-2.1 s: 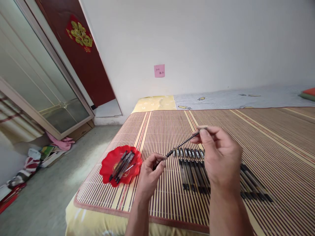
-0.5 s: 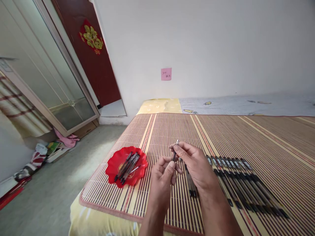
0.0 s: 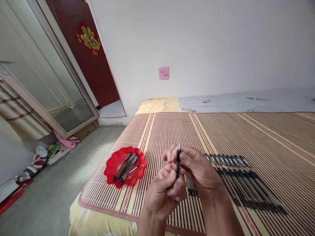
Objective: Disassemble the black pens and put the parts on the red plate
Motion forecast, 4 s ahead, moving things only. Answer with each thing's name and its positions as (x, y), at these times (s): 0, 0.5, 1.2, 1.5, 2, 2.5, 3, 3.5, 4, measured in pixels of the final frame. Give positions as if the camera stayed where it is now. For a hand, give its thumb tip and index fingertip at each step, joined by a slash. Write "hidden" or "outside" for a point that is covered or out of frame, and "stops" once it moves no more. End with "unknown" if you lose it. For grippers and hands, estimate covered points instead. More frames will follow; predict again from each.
black pen barrel: (178, 168) (170, 164) (179, 167) (179, 167) (180, 167) (180, 167) (180, 168) (177, 165) (152, 161)
pen refill with tip: (179, 149) (176, 144) hidden hidden hidden hidden hidden hidden hidden
left hand: (177, 170)/(179, 171) (174, 163)/(172, 164) (183, 164)/(182, 168) (183, 164)/(181, 167) (184, 165)/(182, 167) (184, 164)/(183, 167) (184, 164)/(182, 168) (180, 162)/(179, 164) (157, 155)/(156, 157)
right hand: (179, 153)/(174, 162) (170, 148)/(169, 155) (185, 141)/(181, 143) (192, 136)/(183, 140) (190, 138)/(184, 141) (188, 140)/(182, 140) (186, 140)/(179, 141) (182, 142)/(176, 144) (183, 156)/(177, 152)

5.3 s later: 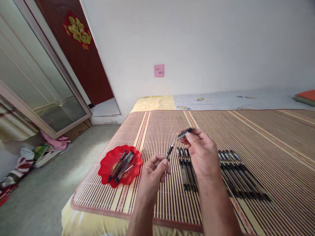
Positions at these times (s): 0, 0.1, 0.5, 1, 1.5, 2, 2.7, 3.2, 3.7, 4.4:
black pen barrel: (165, 159) (166, 159) (167, 160) (171, 164) (164, 164) (120, 161) (120, 161) (126, 167) stops
clear and black pen cap: (184, 134) (183, 135) (176, 141) (174, 144) (169, 146) (127, 154) (125, 155) hidden hidden hidden
left hand: (168, 158)/(166, 162) (170, 158)/(167, 163) (170, 158)/(169, 163) (172, 158)/(174, 164) (169, 158)/(170, 163) (122, 161)/(123, 163) (120, 160)/(118, 158) (158, 160)/(158, 158) (180, 172)/(175, 159) (177, 174)/(173, 161)
right hand: (186, 132)/(188, 130) (184, 133)/(185, 130) (177, 139)/(176, 135) (175, 141)/(171, 138) (171, 140)/(167, 138) (169, 141)/(167, 140) (176, 138)/(173, 138) (205, 129)/(201, 130) (214, 128)/(209, 129) (212, 128)/(207, 129)

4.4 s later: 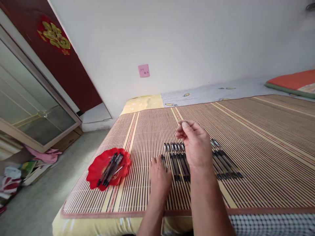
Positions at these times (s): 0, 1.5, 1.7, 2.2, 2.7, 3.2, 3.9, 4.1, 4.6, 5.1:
black pen barrel: (164, 165) (141, 158) (141, 157) (133, 159) (135, 159) (138, 159) (144, 164) (143, 164) (142, 164) (144, 163)
pen refill with tip: hidden (145, 156) (146, 155) (148, 150) (149, 146) (151, 147) (165, 135) (163, 135) (162, 135) (160, 139)
left hand: (164, 169)/(161, 158) (150, 159)/(144, 154) (149, 158)/(144, 154) (145, 157)/(145, 161) (148, 157)/(149, 161) (148, 156)/(153, 161) (149, 156)/(159, 164) (149, 156)/(159, 164) (147, 157)/(157, 164) (151, 158)/(158, 164)
right hand: (181, 122)/(179, 124) (146, 144)/(149, 149) (146, 144)/(150, 147) (149, 138)/(152, 141) (147, 139)/(148, 140) (150, 138)/(151, 140) (171, 125)/(171, 126) (170, 125)/(170, 126) (169, 125)/(169, 126) (164, 127)/(164, 127)

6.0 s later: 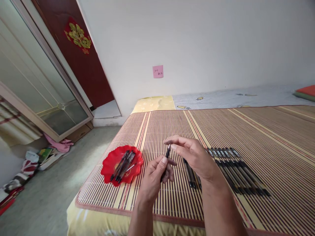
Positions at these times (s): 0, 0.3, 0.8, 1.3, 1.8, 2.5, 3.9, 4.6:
black pen barrel: (164, 167) (165, 168) (166, 168) (166, 167) (166, 167) (168, 167) (155, 161) (155, 161)
clear and black pen cap: (178, 152) (178, 152) (178, 152) (178, 152) (178, 152) (178, 152) (178, 152) (172, 158)
left hand: (167, 157)/(176, 165) (168, 157)/(177, 166) (169, 158)/(178, 166) (169, 157)/(178, 166) (169, 157)/(177, 165) (171, 157)/(178, 166) (157, 152)/(160, 153) (156, 152)/(160, 154)
right hand: (171, 145)/(164, 144) (168, 146)/(168, 148) (169, 146)/(168, 146) (169, 144)/(168, 146) (171, 141)/(167, 144) (169, 145)/(167, 148) (184, 140)/(176, 136) (175, 152)/(175, 156)

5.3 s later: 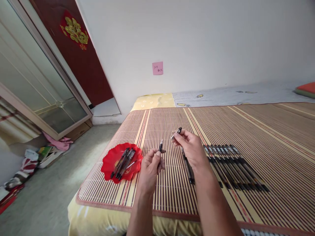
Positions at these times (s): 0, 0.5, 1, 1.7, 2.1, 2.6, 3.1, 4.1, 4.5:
black pen barrel: (159, 159) (164, 158) (163, 159) (125, 159) (125, 158) (126, 159) (127, 158) (132, 163) (132, 163)
clear and black pen cap: (176, 134) (173, 137) (166, 144) (127, 153) (128, 153) (128, 153) (130, 152) hidden hidden
left hand: (162, 150)/(165, 153) (167, 152)/(168, 155) (169, 155)/(163, 153) (128, 158)/(128, 159) (125, 159)/(123, 157) (125, 162)/(124, 162) (127, 156)/(125, 156) (184, 164)/(177, 152) (185, 164)/(178, 151)
right hand: (173, 133)/(173, 135) (170, 135)/(169, 138) (163, 143)/(167, 148) (165, 142)/(165, 144) (164, 143)/(164, 145) (170, 139)/(169, 142) (174, 134)/(173, 137) (229, 120)/(223, 125) (235, 119)/(228, 123)

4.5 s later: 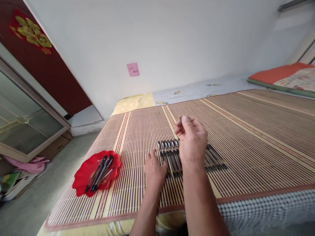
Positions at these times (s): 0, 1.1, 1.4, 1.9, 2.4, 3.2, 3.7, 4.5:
black pen barrel: (165, 164) (140, 165) (138, 162) (132, 153) (135, 153) (138, 155) stops
pen refill with tip: hidden hidden hidden (139, 149) (144, 146) (158, 129) stops
left hand: (162, 162)/(155, 150) (139, 168)/(139, 170) (140, 165)/(138, 168) (139, 152)/(140, 158) (143, 154)/(143, 154) (144, 156)/(147, 156) stops
right hand: (183, 115)/(180, 120) (171, 119)/(169, 123) (169, 119)/(167, 123) (140, 148)/(142, 150) (143, 145)/(146, 149) (161, 122)/(161, 125) stops

